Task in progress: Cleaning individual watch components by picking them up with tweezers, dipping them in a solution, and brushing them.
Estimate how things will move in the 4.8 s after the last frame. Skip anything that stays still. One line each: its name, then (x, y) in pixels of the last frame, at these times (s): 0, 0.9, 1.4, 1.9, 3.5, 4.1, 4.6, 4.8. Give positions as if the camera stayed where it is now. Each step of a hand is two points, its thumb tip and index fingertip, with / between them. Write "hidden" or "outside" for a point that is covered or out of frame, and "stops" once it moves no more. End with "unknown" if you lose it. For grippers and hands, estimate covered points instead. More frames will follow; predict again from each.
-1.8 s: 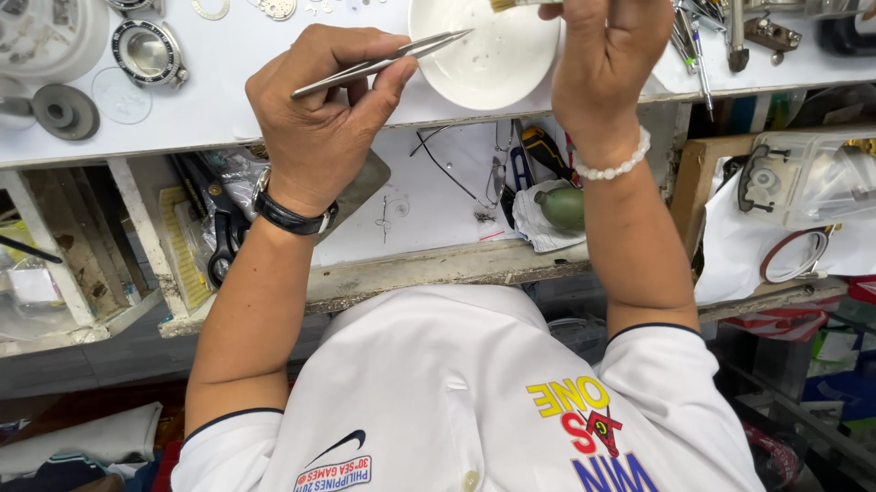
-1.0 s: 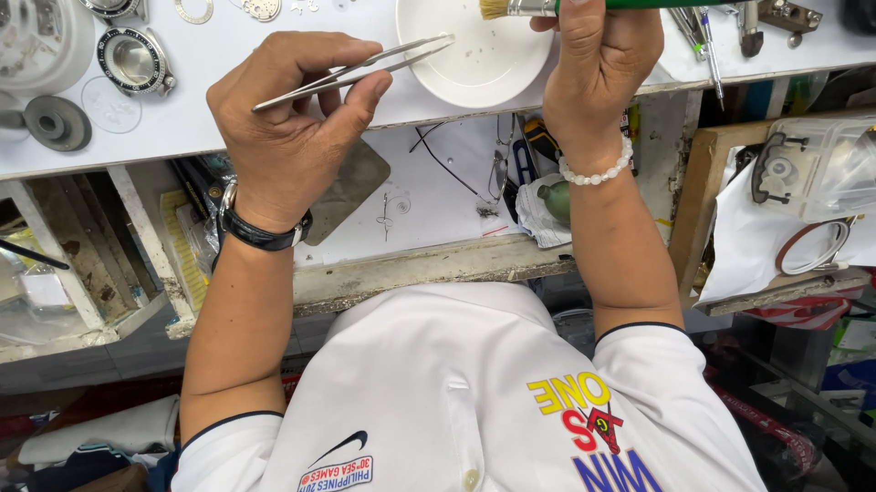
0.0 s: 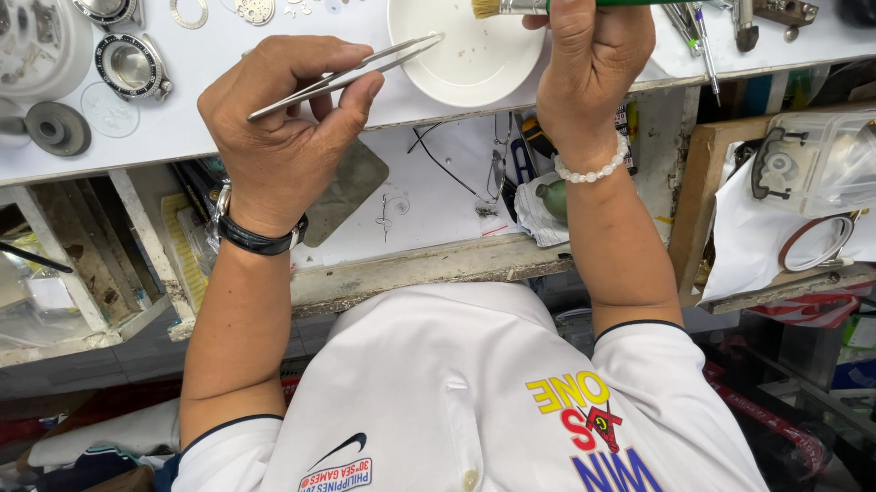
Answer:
steel tweezers: (345, 75) (250, 39) (283, 55) (356, 52) (352, 69) (356, 80) (363, 77) (370, 79)
green-handled brush: (624, 3) outside (660, 0) (645, 5) hidden outside (570, 8) (590, 13)
left hand: (374, 67)/(355, 59) (279, 22)/(261, 15) (316, 43)/(289, 25) (380, 49)/(359, 32) (377, 59)/(362, 51) (385, 68)/(368, 57) (388, 71)/(370, 68) (397, 75)/(383, 65)

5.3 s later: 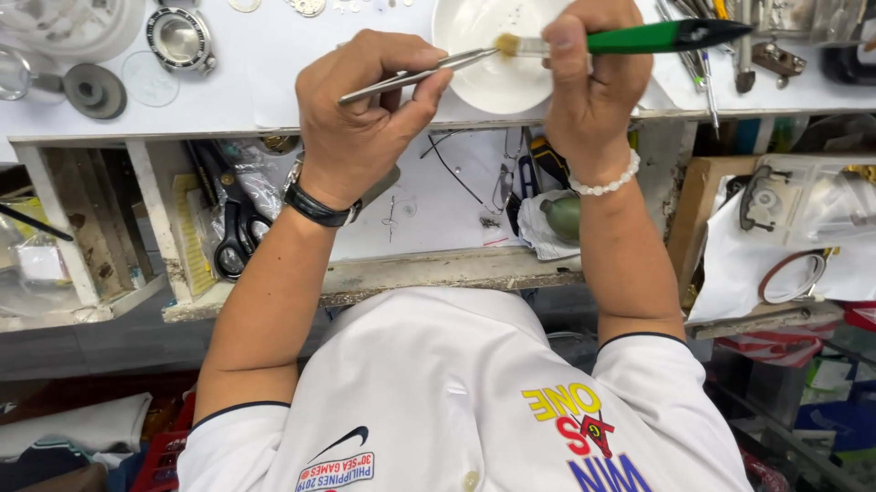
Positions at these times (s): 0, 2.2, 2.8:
steel tweezers: (416, 75) (417, 59) (424, 58)
green-handled brush: (619, 40) (671, 33) (677, 23)
left hand: (442, 69)/(431, 61) (443, 60)/(425, 38) (450, 58)/(435, 41)
right hand: (579, 29)/(560, 41) (623, 14)/outside (629, 12)/outside

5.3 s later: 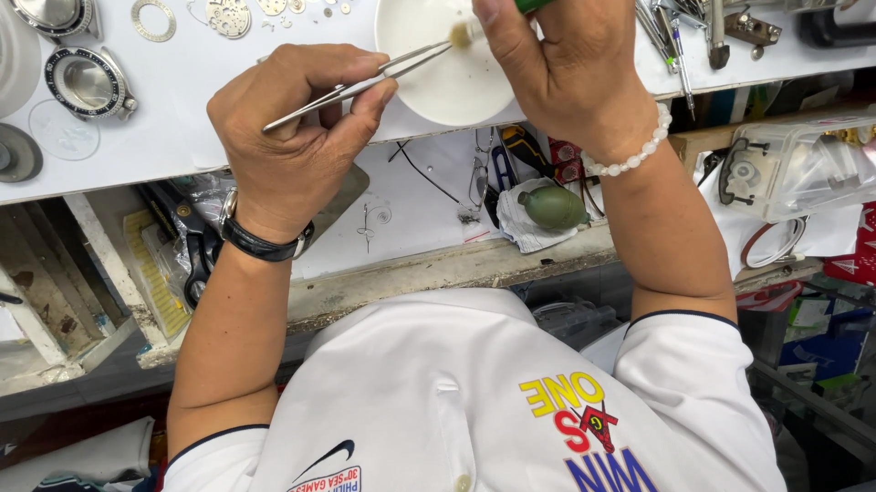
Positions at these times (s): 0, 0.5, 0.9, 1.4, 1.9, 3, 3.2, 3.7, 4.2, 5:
steel tweezers: (356, 86) (359, 85) (359, 84) (359, 84) (352, 82) (358, 67) (359, 66) (364, 67) (357, 68) (335, 69)
green-handled brush: hidden hidden hidden (584, 14) outside (649, 12) stops
left hand: (386, 76)/(371, 68) (387, 77)/(372, 69) (388, 78)/(369, 67) (390, 78)/(370, 67) (381, 75)/(364, 60) (382, 65)/(362, 45) (382, 63)/(362, 44) (389, 63)/(369, 45) (381, 66)/(358, 47) (358, 64)/(329, 52)

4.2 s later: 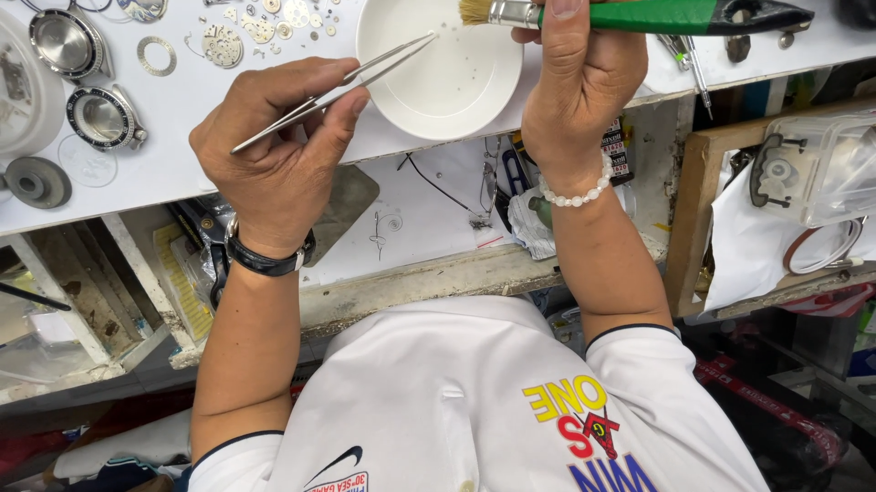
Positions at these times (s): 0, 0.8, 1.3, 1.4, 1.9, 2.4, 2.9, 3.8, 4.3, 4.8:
steel tweezers: (334, 93) (310, 96) (133, 89) (137, 83) (149, 77) (340, 96) (320, 101) (341, 125) (346, 124) (332, 122)
green-handled brush: (632, 14) (630, 18) (606, 29) (606, 28) (610, 26) (592, 19) (626, 22) (624, 30) (627, 28) hidden
left hand: (359, 88)/(333, 73) (333, 89)/(302, 81) (159, 60)/(141, 58) (163, 56)/(148, 54) (177, 56)/(155, 48) (366, 91)/(343, 74) (346, 97)/(318, 79) (367, 123)/(346, 109) (372, 117)/(353, 109) (360, 112)/(344, 104)
right hand: (569, 7)/outside (569, 8)/(548, 2) (550, 11)/(526, 6) (548, 10)/(528, 4) (554, 11)/(535, 4) (536, 10)/outside (563, 27)/(527, 25) (561, 19)/(530, 19) (560, 18)/(532, 5) unknown

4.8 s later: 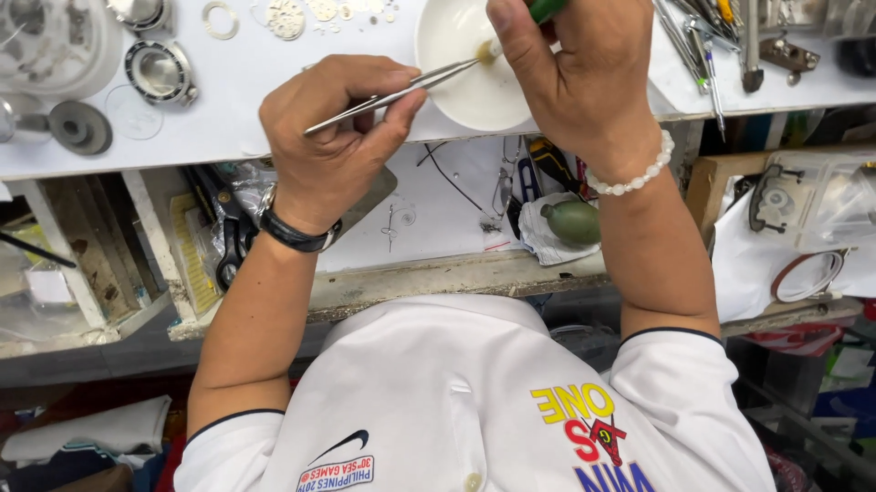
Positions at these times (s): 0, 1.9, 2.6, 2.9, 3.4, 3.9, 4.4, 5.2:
green-handled brush: hidden (646, 46) (571, 38) (564, 30) (575, 45) (587, 61) (598, 77) (592, 79)

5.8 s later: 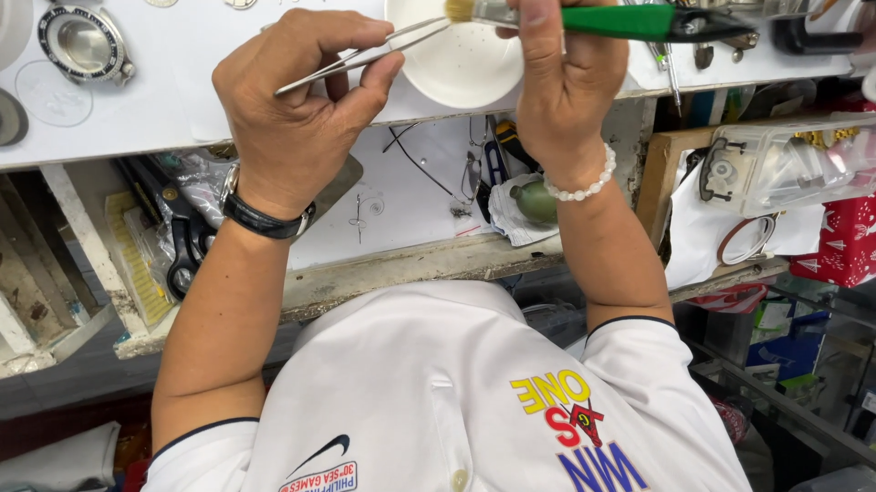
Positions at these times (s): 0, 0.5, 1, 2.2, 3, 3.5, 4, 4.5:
steel tweezers: (363, 57) (349, 53) (347, 56) (324, 171) (577, 89) (580, 80) (581, 75) (567, 84)
green-handled brush: (597, 19) (640, 13) (681, 7) hidden (609, 17) stops
left hand: (396, 48)/(377, 37) (379, 42)/(363, 33) (379, 43)/(364, 45) (413, 170)/(402, 102) (475, 104)/outside (512, 97)/outside (410, 120)/(308, 28) (356, 95)/(309, 58)
right hand: (534, 12)/(510, 3) outside outside/(599, 1) (595, 64)/(642, 69) (565, 94)/(583, 65) (565, 83)/(581, 58) (567, 78)/(582, 57) (557, 89)/(567, 65)

